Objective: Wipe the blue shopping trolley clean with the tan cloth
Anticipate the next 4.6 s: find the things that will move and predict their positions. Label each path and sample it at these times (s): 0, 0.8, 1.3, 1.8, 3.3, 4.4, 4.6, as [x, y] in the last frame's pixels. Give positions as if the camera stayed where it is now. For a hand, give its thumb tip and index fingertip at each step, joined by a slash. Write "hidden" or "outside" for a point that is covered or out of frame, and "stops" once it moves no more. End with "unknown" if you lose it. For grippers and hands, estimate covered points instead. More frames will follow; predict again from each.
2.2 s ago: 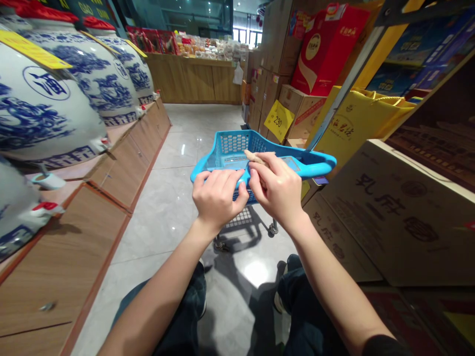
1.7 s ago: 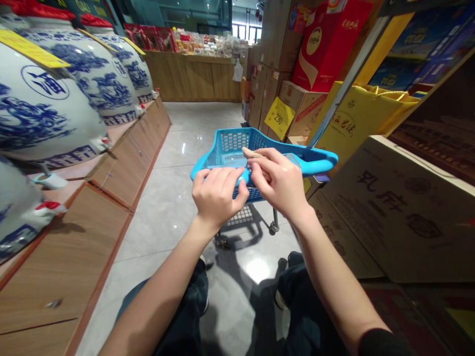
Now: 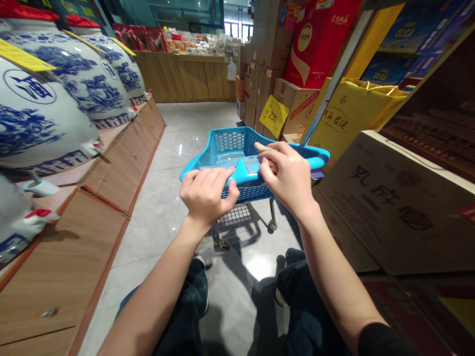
tan cloth: [263, 150] [275, 151] [267, 149] [268, 148] [247, 151] [256, 151] [270, 147]
right hand: [265, 159]/[256, 161] [271, 157]/[263, 160] [266, 160]/[258, 161] [266, 156]/[260, 158] [241, 158]/[243, 160] [258, 167]/[248, 160] [272, 155]/[261, 151]

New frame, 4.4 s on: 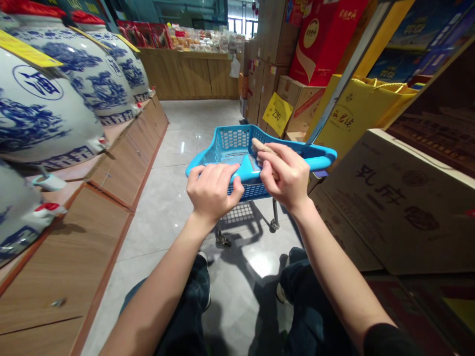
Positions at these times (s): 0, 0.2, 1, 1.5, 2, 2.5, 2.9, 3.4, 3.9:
tan cloth: [260, 148] [275, 145] [269, 162] [244, 159] [216, 157] [247, 160] [258, 160] [249, 161] [251, 160]
left hand: [236, 179]/[239, 168] [237, 178]/[240, 168] [266, 183]/[273, 160] [230, 168]/[237, 163] [208, 157]/[212, 151] [234, 163]/[238, 157] [250, 169]/[253, 158] [251, 170]/[250, 159] [257, 174]/[254, 160]
right hand: [263, 164]/[252, 158] [277, 152]/[266, 149] [291, 135]/[272, 136] [293, 150]/[294, 165] [284, 155]/[288, 171] stops

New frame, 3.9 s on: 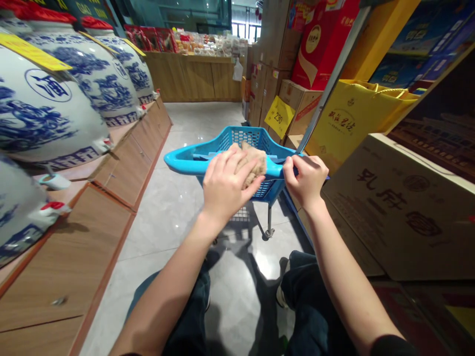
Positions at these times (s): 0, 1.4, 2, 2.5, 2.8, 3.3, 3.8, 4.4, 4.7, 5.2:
tan cloth: [252, 162] [267, 167] [251, 167] [244, 168] [265, 166] [267, 167] [260, 167] [244, 169] [269, 166] [257, 169]
left hand: [258, 176]/[255, 163] [264, 181]/[266, 163] [249, 170]/[248, 158] [240, 163]/[243, 155] [261, 176]/[264, 159] [262, 180]/[267, 162] [251, 177]/[256, 162] [237, 164]/[239, 156] [263, 178]/[268, 162] [247, 167]/[250, 161]
right hand: [287, 159]/[288, 175] [288, 158]/[291, 174] [288, 158]/[291, 175] [287, 159]/[290, 176] [286, 159]/[288, 175] [287, 159]/[289, 175] [286, 159]/[289, 175] [286, 159]/[289, 176] [287, 159]/[288, 175] [286, 158]/[280, 157]

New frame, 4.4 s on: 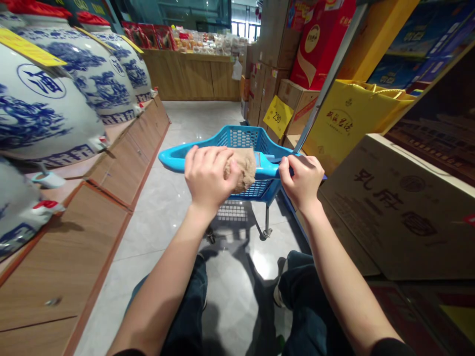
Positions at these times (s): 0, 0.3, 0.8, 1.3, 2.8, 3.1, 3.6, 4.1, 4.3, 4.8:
tan cloth: [241, 168] [266, 166] [254, 168] [239, 168] [272, 159] [264, 159] [261, 156] [264, 151] [260, 151] [285, 153]
left hand: [234, 164]/[237, 155] [260, 178]/[266, 162] [244, 166]/[248, 160] [249, 172]/[236, 133] [252, 174]/[249, 155] [253, 175]/[253, 155] [255, 177]/[255, 156] [254, 177]/[255, 156] [253, 176]/[255, 155] [251, 178]/[250, 158]
right hand: [284, 159]/[286, 176] [284, 159]/[286, 175] [283, 158]/[277, 156] [248, 185]/[236, 156] [271, 164]/[269, 160] [267, 160]/[265, 154] [263, 159]/[259, 151] [270, 151]/[266, 151] [263, 151]/[259, 150] [281, 153]/[277, 158]

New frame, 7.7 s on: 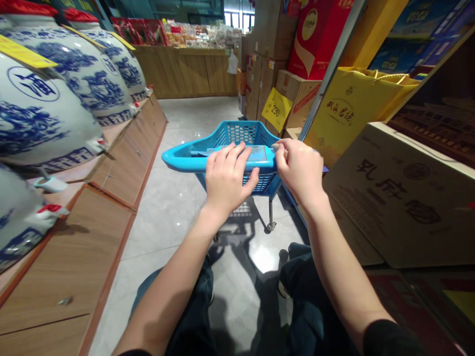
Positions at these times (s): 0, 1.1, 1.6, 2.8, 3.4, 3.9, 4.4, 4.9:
tan cloth: [279, 148] [261, 149] [274, 162] [295, 157] [313, 150] [306, 149] stops
right hand: [281, 147]/[274, 148] [262, 149]/[255, 147] [268, 154]/[265, 155] [284, 148]/[279, 154] [296, 144]/[295, 150] [292, 142]/[288, 149] [297, 140]/[293, 147] [293, 138]/[291, 148]

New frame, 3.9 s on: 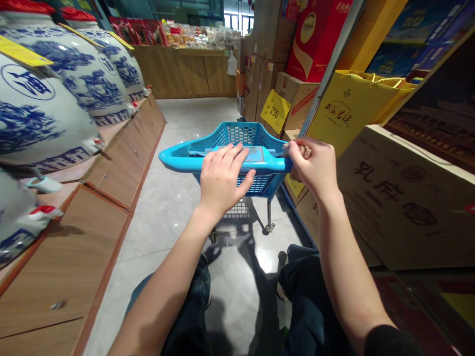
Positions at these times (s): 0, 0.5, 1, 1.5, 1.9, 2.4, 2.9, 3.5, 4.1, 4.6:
tan cloth: [304, 151] [307, 152] [304, 151] [306, 150] [292, 157] [288, 160] [283, 163] [300, 153] [316, 147] [322, 149]
right hand: [290, 144]/[286, 150] [295, 142]/[291, 149] [291, 140]/[288, 150] [292, 140]/[290, 150] [280, 149]/[279, 156] [275, 153]/[275, 158] [272, 152]/[270, 157] [288, 143]/[283, 148] [304, 136]/[298, 140] [314, 137]/[304, 143]

